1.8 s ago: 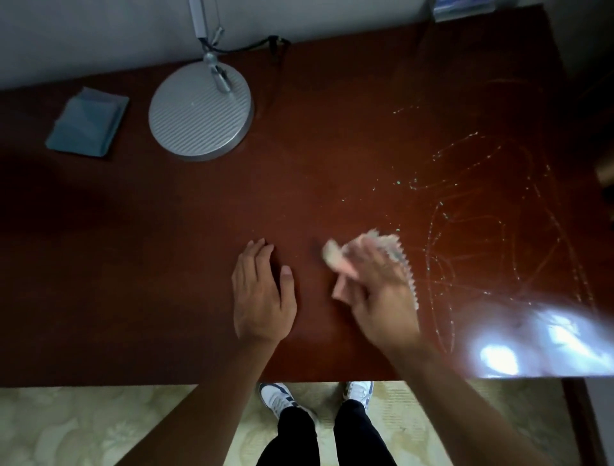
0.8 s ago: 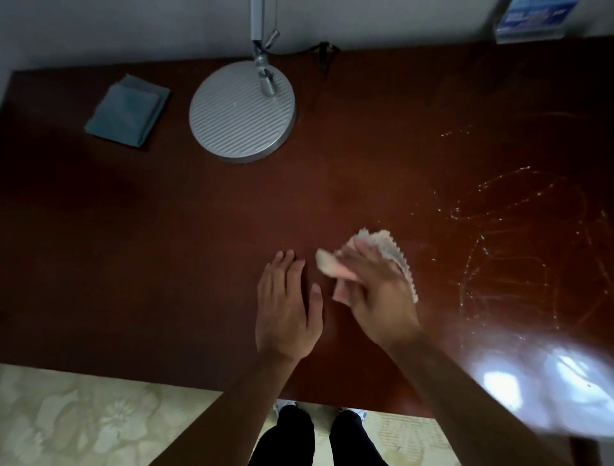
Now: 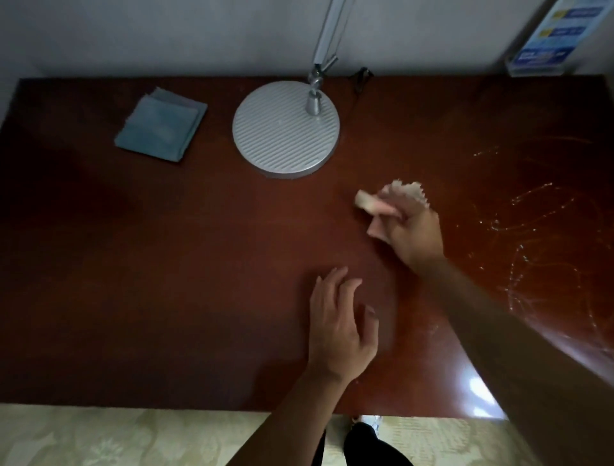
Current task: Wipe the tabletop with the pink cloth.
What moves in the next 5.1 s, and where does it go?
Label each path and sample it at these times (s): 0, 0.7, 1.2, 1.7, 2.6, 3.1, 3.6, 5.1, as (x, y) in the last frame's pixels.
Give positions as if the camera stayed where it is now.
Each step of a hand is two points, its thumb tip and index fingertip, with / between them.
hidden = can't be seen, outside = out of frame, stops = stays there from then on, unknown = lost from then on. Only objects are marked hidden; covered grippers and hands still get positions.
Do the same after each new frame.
pink cloth: (393, 207) (297, 226) (317, 272) (352, 219) (342, 231) (372, 310) (396, 354) (563, 360)
left hand: (367, 307)/(359, 281) (267, 277)/(268, 257) (273, 279)/(272, 265) (277, 278)/(274, 263) (277, 275)/(273, 257) (276, 279)/(272, 257) (319, 297)/(325, 274) (505, 335)/(509, 307)
right hand: (386, 214)/(378, 194) (275, 235)/(271, 212) (292, 273)/(302, 253) (334, 224)/(337, 203) (323, 236)/(323, 212) (352, 314)/(360, 287) (370, 355)/(382, 327) (537, 363)/(551, 335)

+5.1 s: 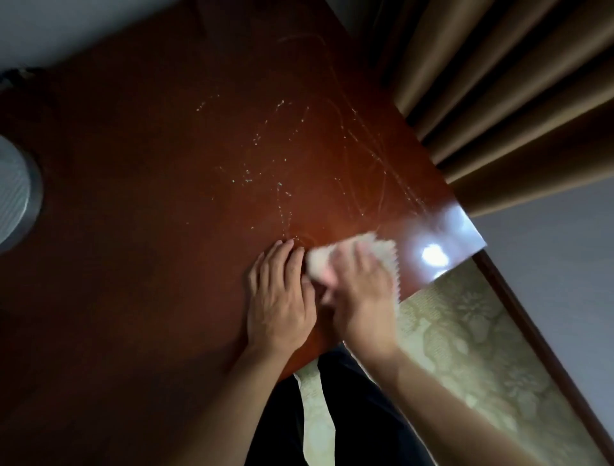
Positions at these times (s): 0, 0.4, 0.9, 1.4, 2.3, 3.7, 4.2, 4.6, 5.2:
pink cloth: (355, 268) (417, 199) (427, 196) (421, 205) (302, 244) (378, 157) (289, 215) (365, 129) (376, 113)
left hand: (300, 276)/(296, 247) (301, 274)/(296, 247) (300, 274)/(294, 249) (301, 272)/(294, 249) (258, 255)/(251, 226) (260, 226)/(250, 209) (244, 222)/(236, 201) (246, 176)/(247, 149) (212, 153)/(211, 134)
right hand: (337, 284)/(340, 251) (399, 208)/(404, 185) (406, 210)/(410, 185) (398, 224)/(403, 194) (282, 260)/(278, 235) (361, 166)/(360, 145) (269, 230)/(261, 210) (342, 138)/(343, 120) (361, 115)/(360, 99)

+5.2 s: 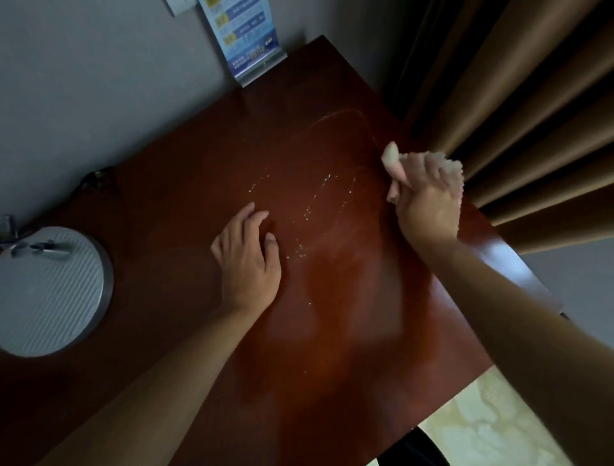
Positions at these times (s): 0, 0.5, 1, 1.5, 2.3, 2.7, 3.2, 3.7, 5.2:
pink cloth: (425, 180) (398, 194) (319, 231) (339, 197) (293, 273) (309, 272) (397, 228) (424, 187) (358, 123)
left hand: (268, 235)/(265, 216) (268, 240)/(266, 217) (224, 234)/(221, 215) (226, 235)/(226, 220) (232, 235)/(229, 221) (264, 230)/(261, 213) (320, 227)/(321, 207) (315, 228)/(310, 211) (328, 137)/(329, 117)
right hand: (409, 183)/(406, 167) (375, 200)/(375, 183) (296, 246)/(297, 218) (321, 204)/(314, 182) (267, 291)/(266, 265) (276, 296)/(282, 260) (376, 240)/(377, 213) (403, 195)/(406, 173) (333, 132)/(326, 111)

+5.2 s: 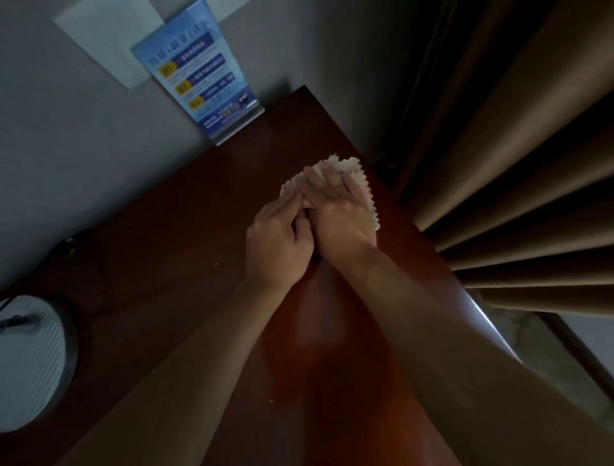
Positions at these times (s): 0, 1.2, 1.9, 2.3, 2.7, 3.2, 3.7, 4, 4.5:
pink cloth: (336, 189) (320, 265) (301, 249) (320, 242) (320, 246) (321, 269) (247, 313) (223, 227) (228, 263)
left hand: (296, 212)/(300, 186) (261, 315)/(247, 286) (275, 314)/(252, 288) (274, 313)/(253, 289) (269, 313)/(253, 291) (266, 311)/(249, 291) (197, 373)/(183, 353) (193, 413)/(175, 397) (197, 408)/(181, 394)
right hand: (305, 202)/(302, 174) (313, 294)/(287, 265) (284, 269)/(272, 237) (300, 255)/(294, 221) (301, 261)/(298, 225) (303, 282)/(300, 246) (246, 339)/(215, 322) (213, 244)/(202, 222) (217, 281)/(202, 262)

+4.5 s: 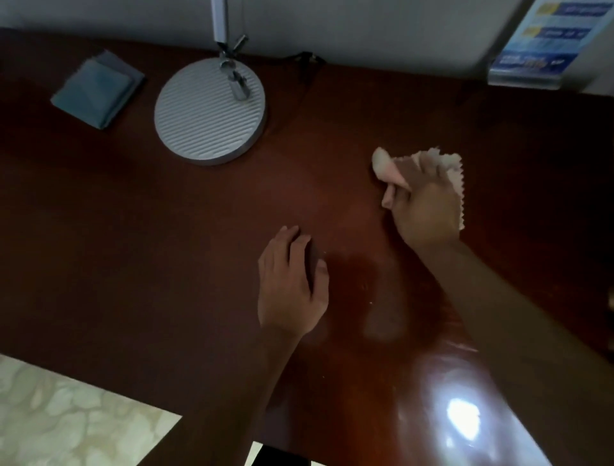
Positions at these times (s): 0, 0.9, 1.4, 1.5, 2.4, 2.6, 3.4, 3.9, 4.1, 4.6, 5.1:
pink cloth: (423, 182) (420, 201) (342, 224) (348, 271) (356, 319) (330, 333) (320, 293) (329, 287) (339, 232) (298, 262) (297, 265)
left hand: (318, 259)/(306, 239) (319, 260)/(306, 240) (291, 246)/(288, 229) (290, 247)/(283, 227) (282, 314)/(295, 286) (271, 326)/(284, 296) (265, 331)/(272, 301) (263, 327)/(274, 299) (249, 285)/(254, 263) (251, 277)/(245, 254) (247, 281)/(244, 253)
right hand: (403, 187)/(400, 163) (403, 207)/(399, 179) (326, 240)/(314, 215) (325, 286)/(311, 260) (339, 321)/(351, 293) (313, 339)/(319, 308) (309, 308)/(301, 276) (316, 298)/(313, 269) (327, 244)/(325, 216) (286, 280)/(268, 257) (285, 282)/(266, 259)

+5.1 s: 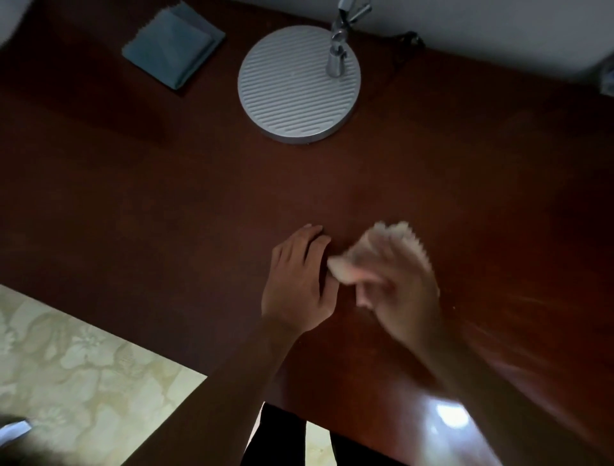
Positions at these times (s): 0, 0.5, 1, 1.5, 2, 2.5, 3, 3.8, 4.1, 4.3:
pink cloth: (386, 260) (381, 241) (272, 316) (369, 326) (401, 332) (429, 365) (426, 367) (321, 221) (294, 231) (351, 191)
left hand: (328, 269)/(324, 240) (323, 270)/(321, 243) (219, 283)/(227, 260) (257, 297)/(268, 279) (304, 307)/(320, 288) (335, 316)/(350, 297) (339, 325)/(350, 297) (243, 268)/(247, 245) stops
right hand: (369, 276)/(353, 250) (365, 248)/(360, 217) (252, 335)/(235, 307) (350, 332)/(361, 300) (377, 332)/(394, 304) (407, 366)/(421, 340) (406, 366)/(417, 339) (303, 228)/(304, 198) (278, 245)/(268, 217) (337, 200)/(333, 174)

